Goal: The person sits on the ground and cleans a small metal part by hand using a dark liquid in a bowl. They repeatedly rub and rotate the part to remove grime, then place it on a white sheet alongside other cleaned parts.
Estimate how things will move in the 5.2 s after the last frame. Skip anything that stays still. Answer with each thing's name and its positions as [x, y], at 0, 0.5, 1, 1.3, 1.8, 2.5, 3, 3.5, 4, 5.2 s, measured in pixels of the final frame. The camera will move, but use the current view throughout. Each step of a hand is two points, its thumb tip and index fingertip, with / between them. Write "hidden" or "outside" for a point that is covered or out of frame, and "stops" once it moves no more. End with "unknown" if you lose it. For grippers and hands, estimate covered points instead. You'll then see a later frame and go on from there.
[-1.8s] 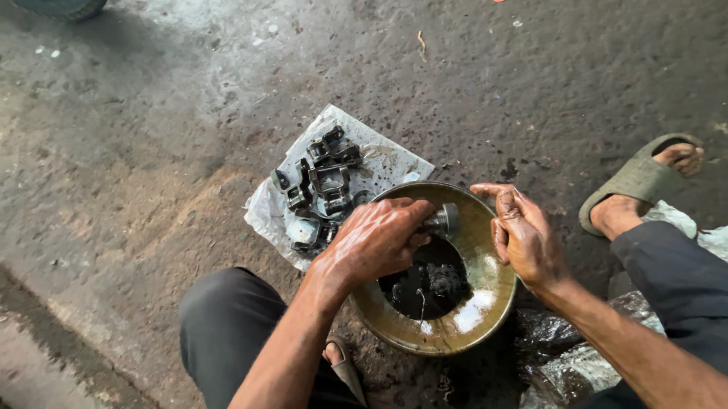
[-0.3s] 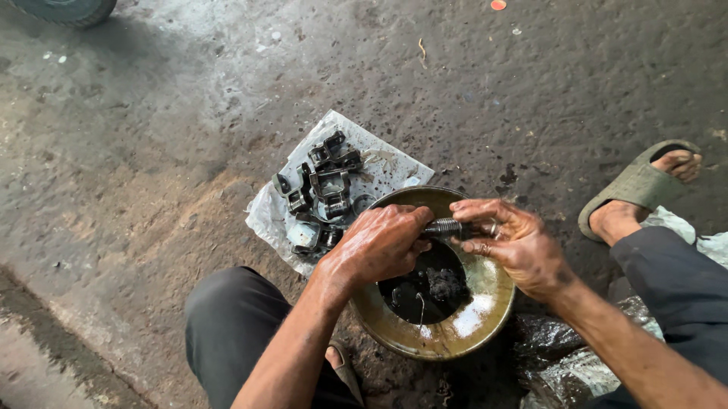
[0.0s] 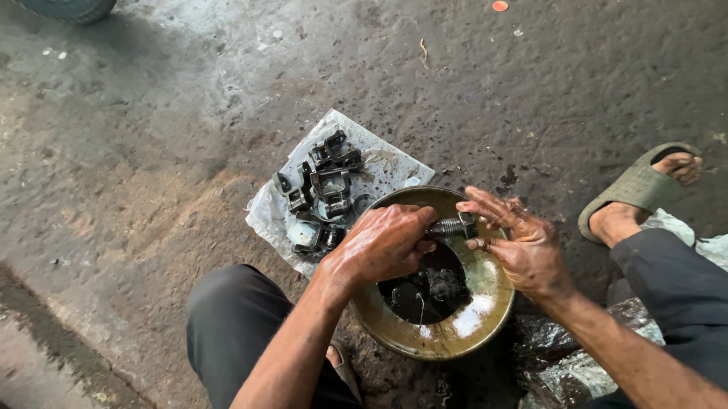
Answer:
dark steel hex nut: [469, 226] [471, 228] [472, 229] [477, 231] [465, 221] [454, 220] [461, 217] [463, 220] stops
left hand: [430, 247]/[425, 228] [428, 248]/[429, 228] [422, 243]/[427, 226] [423, 242]/[433, 225] [419, 239]/[429, 217] [413, 240]/[423, 219] [414, 236]/[419, 219] [419, 237]/[421, 218] [415, 237]/[423, 219] [428, 242]/[434, 221]
right hand: [471, 243]/[467, 206] [475, 244]/[474, 201] [478, 221]/[465, 198] [495, 216]/[479, 208] [484, 225]/[475, 203] [487, 219]/[472, 200] [480, 227]/[469, 204] [470, 243]/[465, 211] [503, 201]/[468, 201] [483, 218]/[471, 195]

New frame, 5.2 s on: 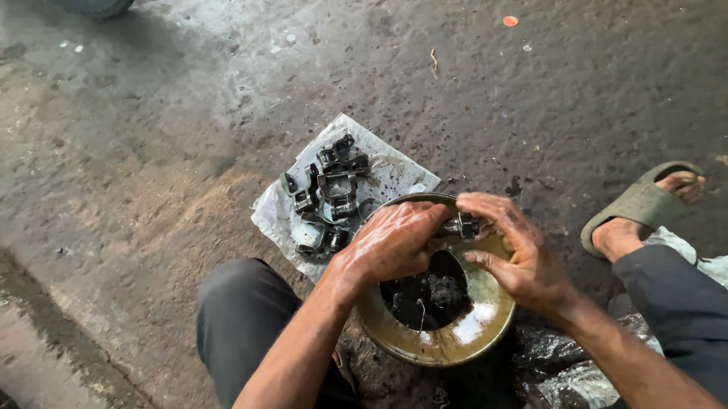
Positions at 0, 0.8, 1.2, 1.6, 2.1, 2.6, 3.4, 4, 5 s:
large threaded steel bolt: [449, 228] [440, 230] [439, 232] [442, 235] [447, 230] [444, 213] [419, 245] hidden hidden
left hand: [433, 244]/[439, 224] [424, 242]/[428, 235] [423, 250]/[425, 237] [423, 252]/[422, 239] [432, 251]/[430, 235] [434, 236]/[436, 217] [374, 263]/[374, 258] [331, 186]/[324, 156] [339, 159]/[332, 128]
right hand: [486, 223]/[474, 201] [479, 239]/[471, 232] [482, 253]/[483, 262] [479, 225]/[477, 221] [491, 243]/[486, 218] [488, 229]/[476, 223] [433, 254]/[432, 245] [368, 157]/[368, 147] [414, 152]/[401, 146]

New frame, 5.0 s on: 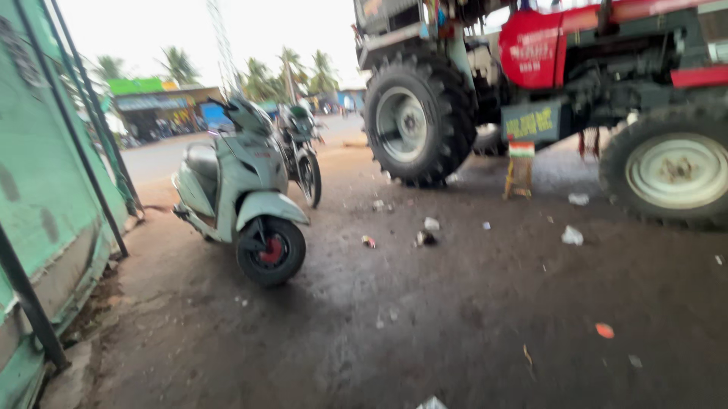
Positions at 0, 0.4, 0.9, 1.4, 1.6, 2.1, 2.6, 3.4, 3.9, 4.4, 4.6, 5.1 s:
large threaded steel bolt: hidden [419, 360] [414, 393] outside outside outside outside outside outside outside outside outside
dark steel hex nut: hidden [438, 328] [431, 367] [451, 395] outside outside outside outside outside outside outside outside
left hand: [399, 370]/[397, 345] [417, 386]/[418, 354] outside/[394, 408] outside outside outside outside outside outside outside outside outside
right hand: [467, 376]/[457, 369] [459, 334]/[438, 322] [442, 365]/[423, 358] [462, 405]/[444, 386] outside/[451, 402] outside outside outside outside outside outside outside

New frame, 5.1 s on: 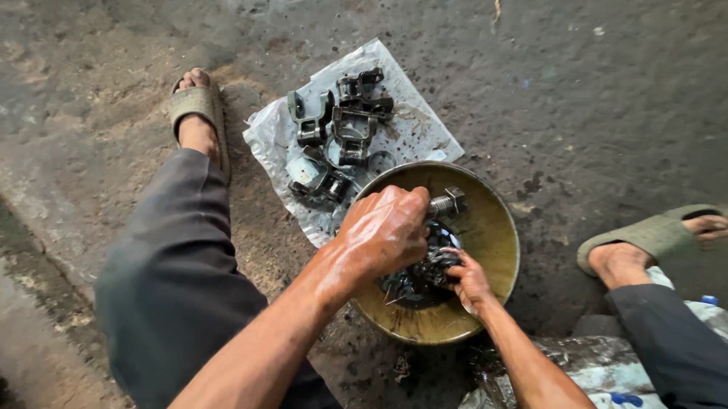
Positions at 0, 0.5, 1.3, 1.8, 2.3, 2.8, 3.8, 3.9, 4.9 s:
large threaded steel bolt: [437, 206] [437, 221] [451, 227] [453, 231] [452, 229] [452, 230] [451, 227] [450, 226] [441, 238]
dark steel hex nut: [455, 201] [451, 219] [462, 229] [463, 231] [464, 231] [464, 231] [464, 228] [463, 226] [460, 242]
black oily wad of cleaning rag: [439, 261] [494, 225] [517, 209] [515, 208] [508, 204] [517, 211] [508, 206] [513, 202] [426, 277]
left hand: [421, 237]/[409, 221] [415, 236]/[415, 230] [427, 240]/[434, 230] [432, 245]/[434, 232] [437, 248]/[436, 233] [436, 249]/[437, 232] [437, 247]/[434, 231] [433, 247]/[431, 232] [418, 245]/[421, 236]
right hand: [447, 269]/[441, 247] [499, 207]/[494, 193] [513, 213]/[497, 202] [510, 210]/[491, 196] [504, 203]/[485, 190] [502, 174]/[498, 198] [517, 138]/[512, 191] [525, 136]/[511, 181] [481, 261]/[468, 233]

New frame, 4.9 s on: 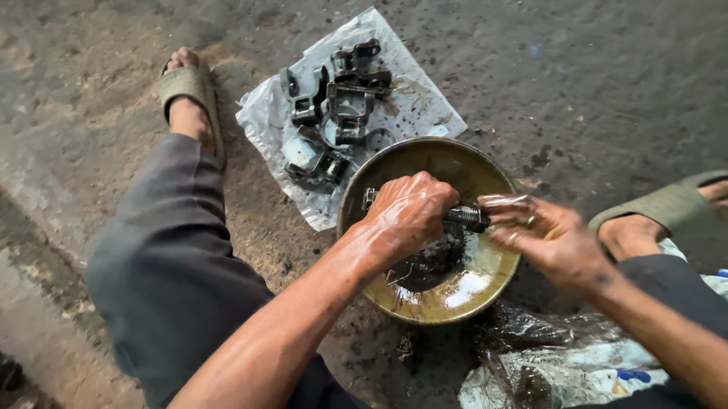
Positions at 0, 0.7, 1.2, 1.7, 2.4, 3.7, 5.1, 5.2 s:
large threaded steel bolt: [458, 215] [455, 211] [446, 217] [445, 216] [445, 221] [440, 216] stops
dark steel hex nut: [481, 218] [476, 214] [463, 220] [459, 218] [462, 223] [461, 215] stops
right hand: [503, 238]/[489, 208] [494, 205]/[475, 191] [508, 195]/[476, 196] [484, 233]/[472, 207] [478, 235]/[469, 204] [488, 224]/[475, 190] [489, 207]/[473, 197] [491, 206]/[478, 194]

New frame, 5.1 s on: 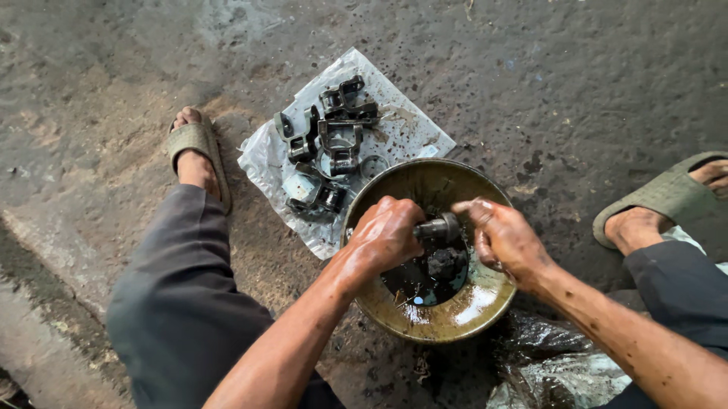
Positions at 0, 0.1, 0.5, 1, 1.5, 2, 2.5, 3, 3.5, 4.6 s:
right hand: [471, 212]/[458, 205] [473, 211]/[462, 201] [485, 197]/[460, 211] [465, 234]/[452, 211] [478, 227]/[463, 203] [461, 248]/[457, 217] [473, 216]/[454, 208] [475, 213]/[459, 205] [468, 222]/[457, 207] [468, 238]/[454, 212]

